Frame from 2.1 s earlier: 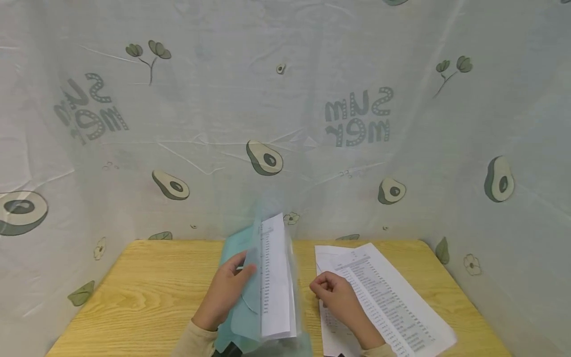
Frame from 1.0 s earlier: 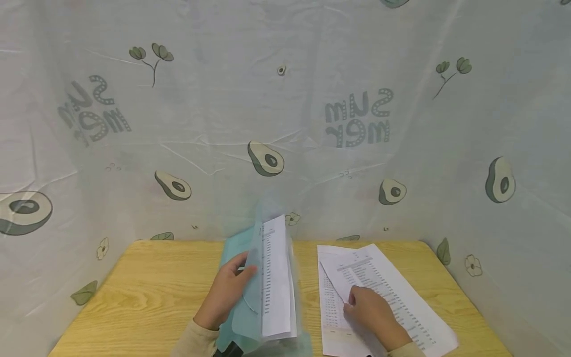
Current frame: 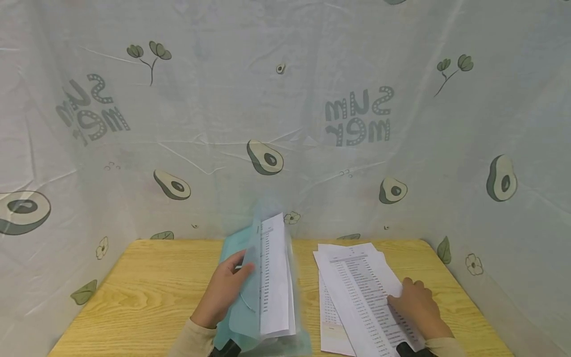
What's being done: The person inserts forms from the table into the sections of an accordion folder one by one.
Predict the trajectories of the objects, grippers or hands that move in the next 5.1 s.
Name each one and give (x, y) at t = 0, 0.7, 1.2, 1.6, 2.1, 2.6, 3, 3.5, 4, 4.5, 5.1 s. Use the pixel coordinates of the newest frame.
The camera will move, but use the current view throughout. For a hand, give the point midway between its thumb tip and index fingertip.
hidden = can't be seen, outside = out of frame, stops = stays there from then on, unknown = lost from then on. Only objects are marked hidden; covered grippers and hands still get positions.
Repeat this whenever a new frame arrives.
white printed form: (368, 300) (359, 295) (345, 278) (344, 276) (343, 275) (346, 271) (354, 265) (340, 270) (326, 273) (309, 275) (300, 277)
right hand: (404, 294) (394, 279) (383, 267) (381, 266) (380, 265) (386, 262) (394, 258) (380, 260) (363, 262) (342, 264) (323, 268)

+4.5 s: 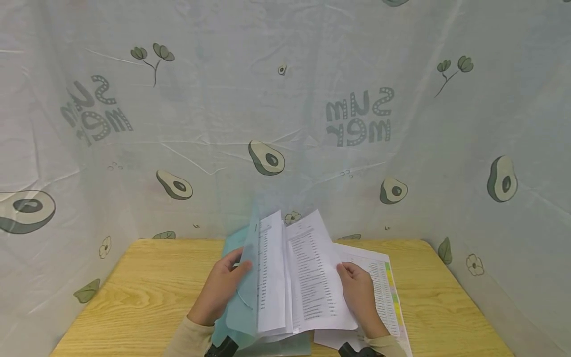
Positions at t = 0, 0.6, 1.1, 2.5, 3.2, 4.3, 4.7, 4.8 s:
white printed form: (310, 275) (301, 276) (301, 281) (296, 287) hidden hidden hidden hidden
form with colorful edge: (376, 296) (376, 296) (376, 296) (376, 296) (376, 296) (360, 305) stops
right hand: (342, 264) (324, 267) (322, 274) (309, 284) (386, 285) (397, 297) stops

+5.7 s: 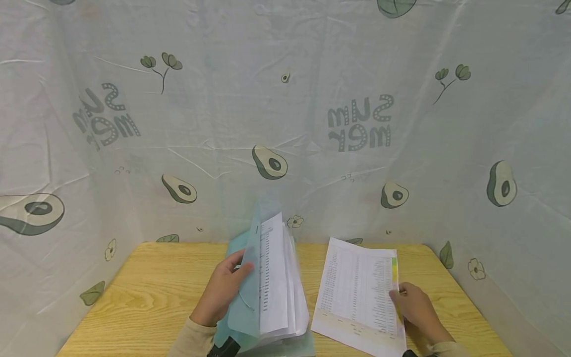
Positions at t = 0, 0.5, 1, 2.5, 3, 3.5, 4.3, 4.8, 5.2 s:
teal accordion folder: (262, 289) (262, 289) (262, 288) (261, 288) (261, 288) (261, 288) (268, 291) (272, 293) (273, 294)
form with colorful edge: (360, 296) (363, 292) (366, 288) (360, 281) (350, 281) (337, 281) (326, 284) (322, 288) (320, 293)
left hand: (260, 254) (260, 254) (260, 255) (259, 254) (259, 254) (259, 255) (267, 257) (271, 259) (272, 260)
right hand: (399, 292) (402, 284) (406, 281) (398, 276) (387, 274) (374, 273) (351, 273) (328, 277) (317, 281)

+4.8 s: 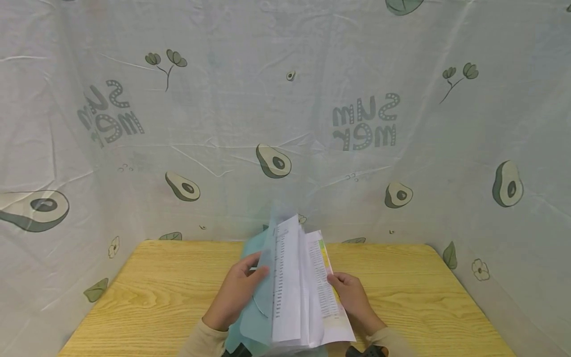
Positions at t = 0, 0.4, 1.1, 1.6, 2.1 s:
right hand: (331, 276) (320, 280) (320, 285) (340, 277) unknown

